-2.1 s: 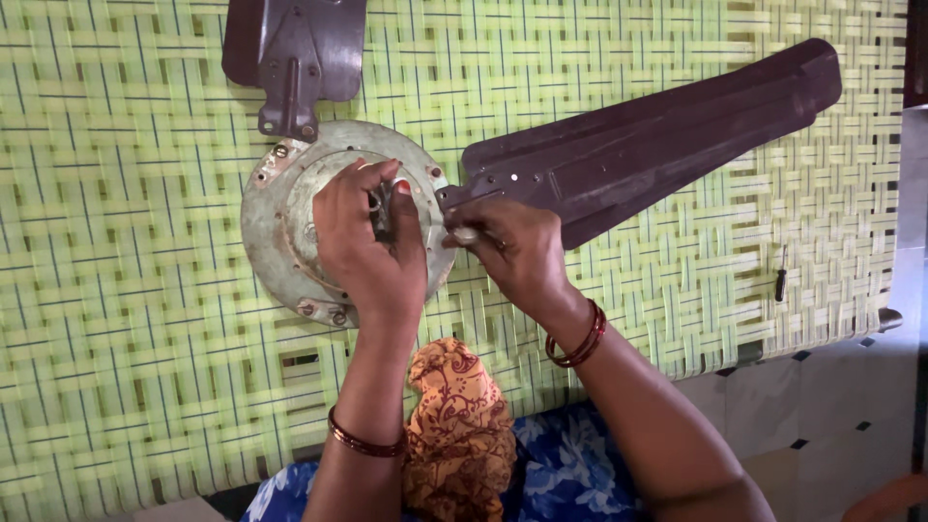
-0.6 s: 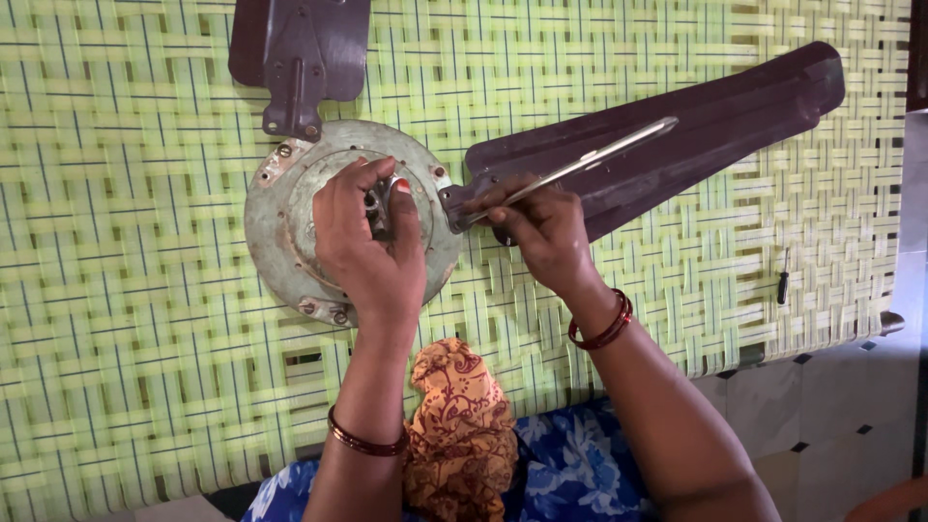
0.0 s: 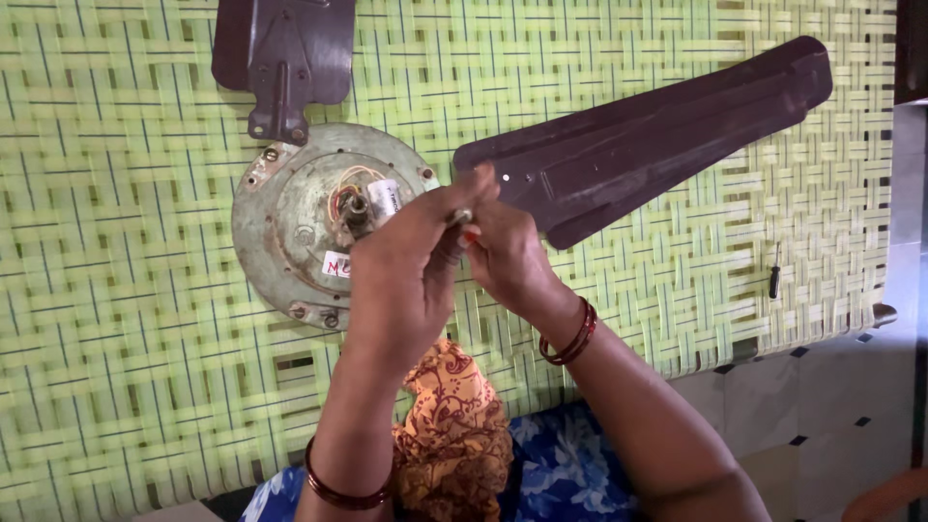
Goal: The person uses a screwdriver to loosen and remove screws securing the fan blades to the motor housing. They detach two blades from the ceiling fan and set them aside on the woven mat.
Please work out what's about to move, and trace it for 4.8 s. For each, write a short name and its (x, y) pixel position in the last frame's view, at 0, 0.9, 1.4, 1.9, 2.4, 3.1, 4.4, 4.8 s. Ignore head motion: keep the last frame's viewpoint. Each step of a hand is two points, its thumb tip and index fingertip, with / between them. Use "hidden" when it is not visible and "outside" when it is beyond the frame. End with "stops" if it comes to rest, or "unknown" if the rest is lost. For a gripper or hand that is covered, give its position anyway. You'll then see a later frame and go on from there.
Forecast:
long silver screwdriver shaft: (461, 218) (436, 217) (370, 194) (381, 197) (380, 195) (405, 202) (416, 213) (390, 208)
left hand: (467, 213)/(482, 173) (456, 206)/(459, 197) (397, 193)/(375, 179) (402, 193)/(387, 177) (399, 190)/(384, 169) (432, 195)/(417, 177) (453, 214)/(420, 199) (431, 210)/(427, 187)
right hand: (456, 221)/(458, 227) (468, 244)/(462, 163) stops

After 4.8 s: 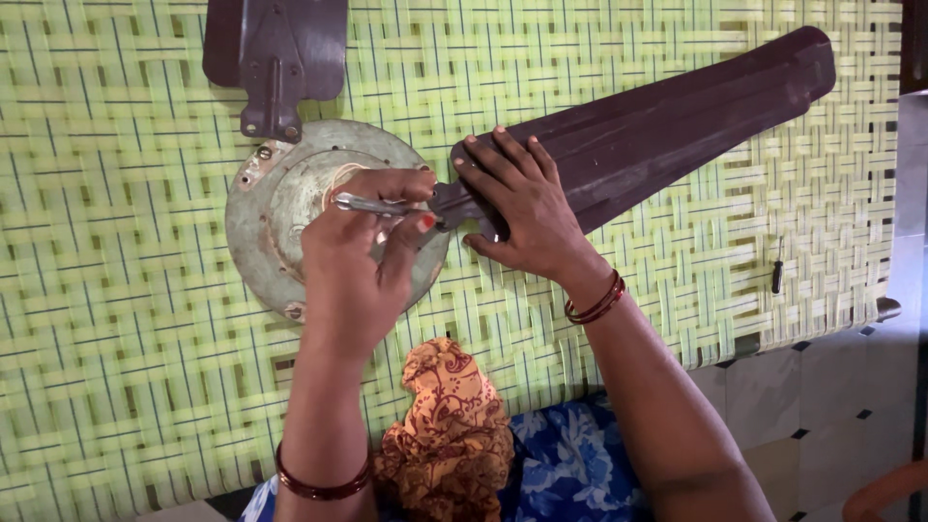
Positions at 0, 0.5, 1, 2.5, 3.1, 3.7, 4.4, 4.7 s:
long silver screwdriver shaft: (386, 209) (380, 211) (380, 209) (405, 221) (422, 231) (403, 209) (277, 193) (285, 190)
left hand: (428, 210)/(423, 186) (417, 208)/(417, 194) (417, 208)/(418, 196) (435, 219)/(444, 198) (449, 234)/(444, 212) (425, 211)/(435, 191) (317, 192)/(299, 172) (315, 187)/(298, 162)
right hand: (465, 243)/(457, 160) (464, 242)/(456, 161) (463, 242)/(457, 161) (465, 243)/(456, 162) (468, 244)/(458, 163) (464, 243)/(457, 162) (445, 234)/(450, 217) (447, 229)/(444, 211)

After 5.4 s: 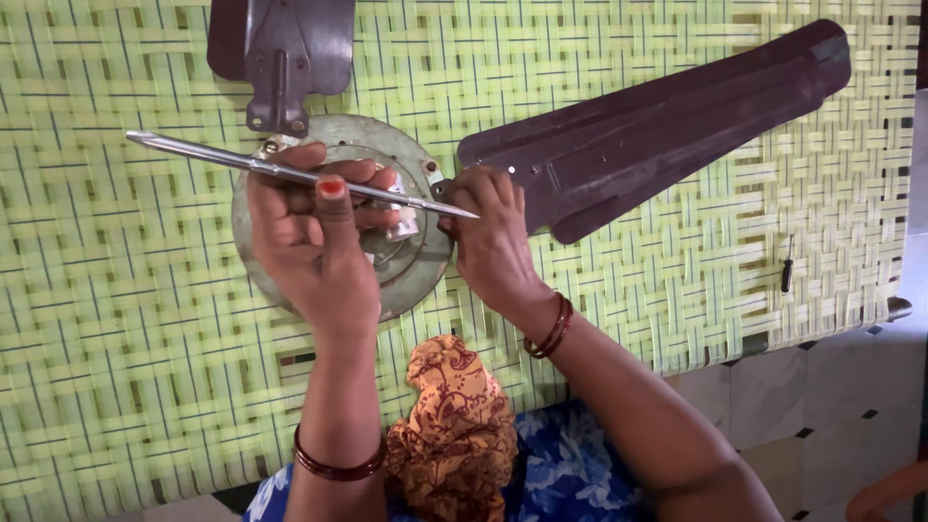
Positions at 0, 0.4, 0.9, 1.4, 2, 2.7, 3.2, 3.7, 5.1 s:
long silver screwdriver shaft: (304, 177) (318, 175) (341, 179) (365, 177) (364, 186) (384, 177) (383, 180) (376, 181) (378, 173)
dark brown fan blade: (652, 132) (647, 134) (651, 139) (654, 153) (653, 157) stops
left hand: (330, 177)/(315, 151) (369, 180)/(348, 165) (385, 179)/(359, 160) (402, 178)/(390, 158) (402, 179)/(380, 161) (416, 184)/(399, 178) (424, 185)/(396, 182) (424, 183)/(387, 183) (407, 180)/(389, 161)
right hand: (445, 220)/(446, 205) (482, 189)/(486, 146) (479, 199)/(492, 139) (472, 206)/(493, 142) (464, 211)/(485, 142) (456, 220)/(485, 144) stops

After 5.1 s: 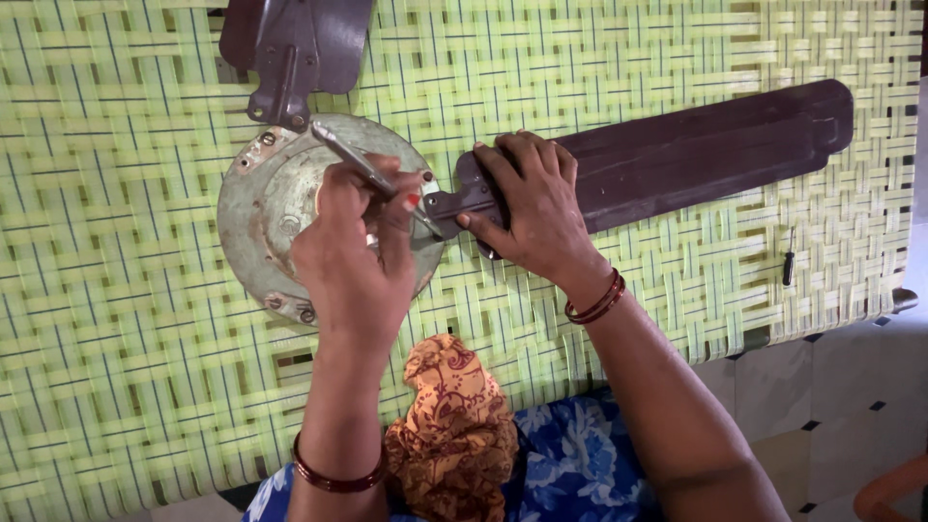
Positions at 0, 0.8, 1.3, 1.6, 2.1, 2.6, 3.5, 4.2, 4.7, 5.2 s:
long silver screwdriver shaft: (377, 180) (400, 189) (401, 199) (374, 193) (381, 191) (384, 191) (396, 186) (391, 204) (411, 215) (388, 205)
left hand: (406, 186)/(388, 167) (418, 197)/(417, 187) (434, 208)/(415, 181) (408, 196)/(396, 181) (416, 200)/(398, 188) (422, 202)/(399, 187) (429, 199)/(413, 173) (404, 192)/(418, 185) (432, 206)/(433, 197) (399, 199)/(412, 180)

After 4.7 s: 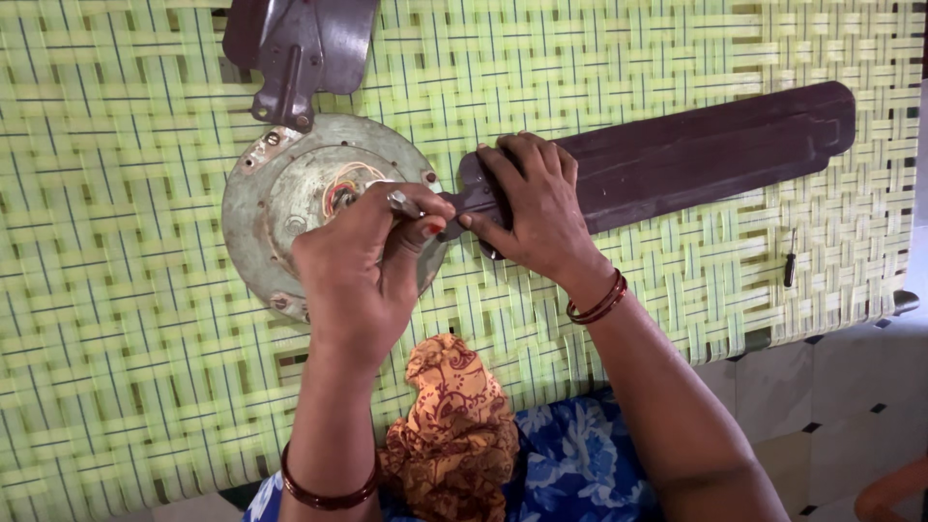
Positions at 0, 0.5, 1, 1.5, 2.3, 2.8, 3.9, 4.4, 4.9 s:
long silver screwdriver shaft: (415, 213) (392, 203) (390, 204) (386, 208) (295, 185) (310, 182) (337, 184) (354, 186) (346, 186)
small black screwdriver: (789, 264) (789, 264) (789, 264) (789, 264) (789, 264) (789, 264) (789, 264) (752, 241) (717, 220)
left hand: (436, 205)/(437, 195) (403, 197)/(416, 178) (406, 197)/(416, 184) (399, 205)/(412, 188) (267, 177)/(263, 171) (277, 179)/(272, 172) (306, 177)/(299, 169) (323, 180)/(311, 169) (312, 176)/(308, 172)
right hand: (459, 224)/(487, 148) (459, 223)/(487, 147) (459, 224)/(486, 148) (459, 223)/(486, 148) (439, 241)/(454, 221) (441, 230)/(446, 225) (674, 171)/(682, 137) (768, 256)/(785, 266) (710, 211)/(701, 208)

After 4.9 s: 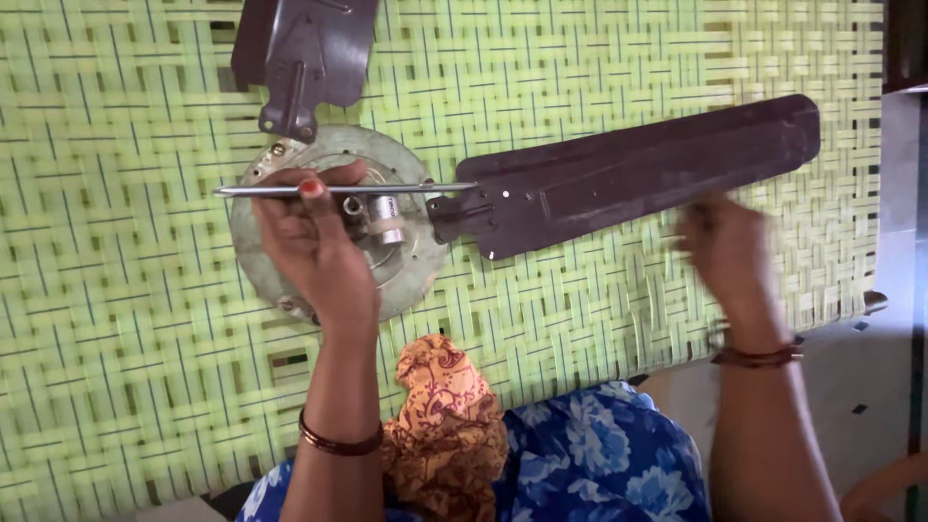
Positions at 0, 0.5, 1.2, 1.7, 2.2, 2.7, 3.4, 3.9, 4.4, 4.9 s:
long silver screwdriver shaft: (345, 190) (329, 186) stops
small black screwdriver: (693, 220) (489, 220) (480, 206) (475, 209) (470, 233) (460, 233) (457, 236) (450, 225) (444, 218) hidden
left hand: (313, 181)/(309, 177) (283, 181)/(284, 178) (280, 181)/(283, 178) (285, 182)/(284, 179) stops
right hand: (687, 214)/(679, 211) (481, 221)/(476, 208) (486, 209)/(481, 209) (477, 215)/(476, 201) (455, 235)/(460, 220) (463, 232)/(453, 224) (451, 241)/(454, 237) (453, 233)/(448, 216) (463, 221)/(467, 214) (492, 233)/(487, 221)

